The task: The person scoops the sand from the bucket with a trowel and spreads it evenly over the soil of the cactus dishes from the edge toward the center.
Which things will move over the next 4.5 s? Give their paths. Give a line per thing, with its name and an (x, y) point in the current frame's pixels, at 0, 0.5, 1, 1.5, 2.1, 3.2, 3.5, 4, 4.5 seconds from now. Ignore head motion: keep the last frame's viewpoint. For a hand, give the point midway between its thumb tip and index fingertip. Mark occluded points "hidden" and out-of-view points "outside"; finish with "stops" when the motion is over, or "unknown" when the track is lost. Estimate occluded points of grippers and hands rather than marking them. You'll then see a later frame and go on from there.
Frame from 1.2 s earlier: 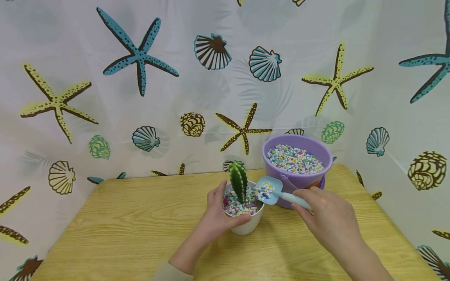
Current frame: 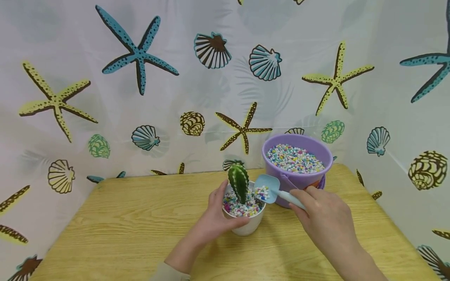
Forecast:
light blue plastic trowel: (276, 192) (275, 190) (274, 188) (273, 189) (274, 185) (307, 157) (310, 157) (314, 159) (313, 164)
right hand: (273, 195) (273, 194) (273, 193) (272, 193) (273, 190) (301, 164) (304, 162) (307, 160) (303, 163)

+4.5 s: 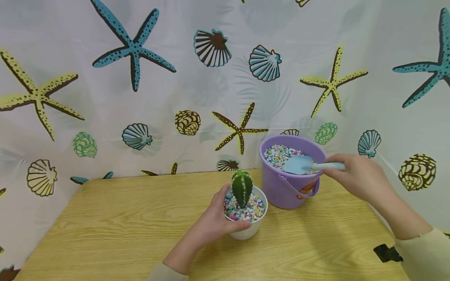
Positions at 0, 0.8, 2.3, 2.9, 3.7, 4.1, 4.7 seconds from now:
light blue plastic trowel: (310, 165) (297, 165) (290, 156) (296, 156) (299, 161) (300, 162) (303, 165)
right hand: (300, 164) (285, 162) (280, 156) (287, 156) (291, 163) (293, 164) (295, 166)

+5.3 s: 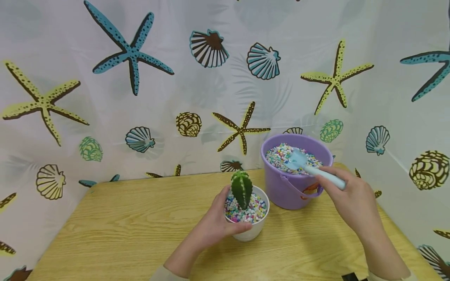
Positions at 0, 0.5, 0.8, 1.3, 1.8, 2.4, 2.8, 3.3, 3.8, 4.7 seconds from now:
light blue plastic trowel: (304, 166) (300, 170) (294, 172) (284, 178) (277, 186) (272, 193) stops
white pot with cactus: (246, 212) (245, 211) (240, 207) (236, 206) stops
left hand: (227, 195) (226, 195) (222, 193) (219, 191) stops
right hand: (298, 168) (293, 171) (289, 173) (280, 179) (273, 185) (268, 191) (267, 194) stops

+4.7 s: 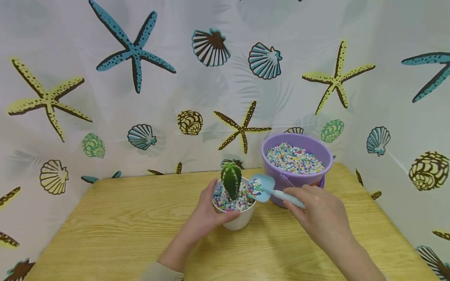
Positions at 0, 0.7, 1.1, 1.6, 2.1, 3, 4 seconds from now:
white pot with cactus: (234, 202) (234, 204) (235, 204) (237, 205) (238, 206) stops

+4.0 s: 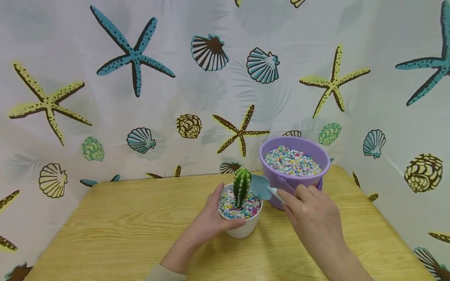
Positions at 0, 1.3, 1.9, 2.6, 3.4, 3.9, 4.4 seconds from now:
light blue plastic trowel: (269, 190) (273, 182) (288, 167) (306, 158) (315, 162) (318, 163) (322, 165)
right hand: (263, 193) (269, 189) (284, 175) (298, 161) (303, 160) (307, 158) (309, 160)

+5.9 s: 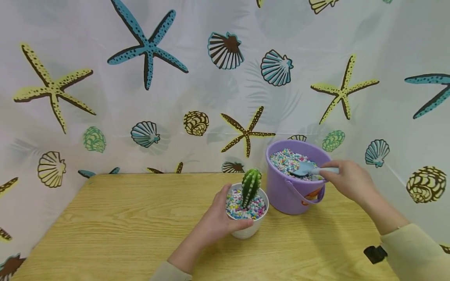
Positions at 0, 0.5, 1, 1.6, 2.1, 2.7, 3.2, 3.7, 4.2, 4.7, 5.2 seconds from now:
light blue plastic trowel: (312, 170) (304, 162) (301, 162) (302, 160) (306, 161) (310, 165) (312, 166) (314, 166) (315, 172) (312, 180) (303, 190)
right hand: (298, 167) (293, 161) (290, 162) (291, 160) (295, 161) (299, 165) (302, 166) (305, 167) (307, 172) (305, 181) (299, 191)

